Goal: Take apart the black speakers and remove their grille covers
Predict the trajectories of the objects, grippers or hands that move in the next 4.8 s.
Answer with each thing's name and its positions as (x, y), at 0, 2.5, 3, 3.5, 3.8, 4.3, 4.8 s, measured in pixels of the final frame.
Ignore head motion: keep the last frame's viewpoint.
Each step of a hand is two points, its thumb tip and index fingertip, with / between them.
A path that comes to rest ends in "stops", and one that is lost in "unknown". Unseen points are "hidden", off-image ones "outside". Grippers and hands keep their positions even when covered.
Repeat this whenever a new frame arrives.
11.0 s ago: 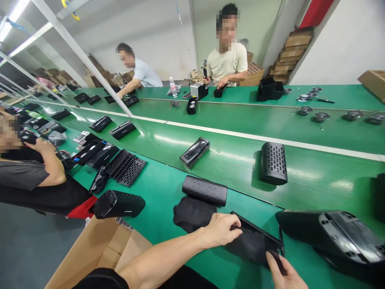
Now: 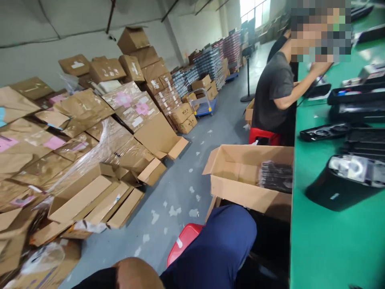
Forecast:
bunch of clear plastic bags: hidden (234, 178) (236, 171) (231, 169) (230, 164) (226, 161) (230, 156)

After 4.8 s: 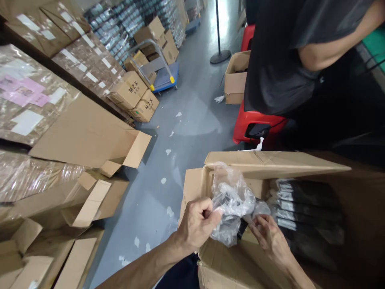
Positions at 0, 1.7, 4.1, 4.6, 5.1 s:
bunch of clear plastic bags: (232, 205) (224, 208) (233, 271) (210, 251) (196, 231)
stack of black plastic grilles: (245, 225) (278, 255) (239, 217) stops
left hand: (220, 212)/(204, 222) (229, 217)/(239, 234) (227, 247)/(224, 246) (224, 265)/(221, 276) (231, 249)/(224, 243)
right hand: (252, 227)/(258, 226) (237, 240)/(229, 237) unknown

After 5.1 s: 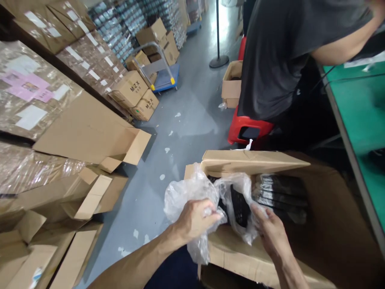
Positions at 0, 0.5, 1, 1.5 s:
bunch of clear plastic bags: (196, 205) (217, 222) (203, 200) (207, 215)
clear bag of black grilles: hidden hidden (268, 213) (260, 209)
left hand: (220, 214)/(215, 212) (217, 228)/(211, 231) (198, 212)/(204, 214) (208, 230)/(206, 229)

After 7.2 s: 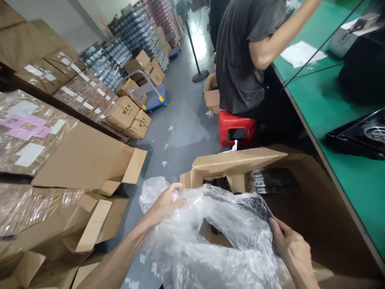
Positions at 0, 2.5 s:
bunch of clear plastic bags: (192, 237) (191, 224)
left hand: (183, 200)/(182, 185) (188, 216)/(190, 222)

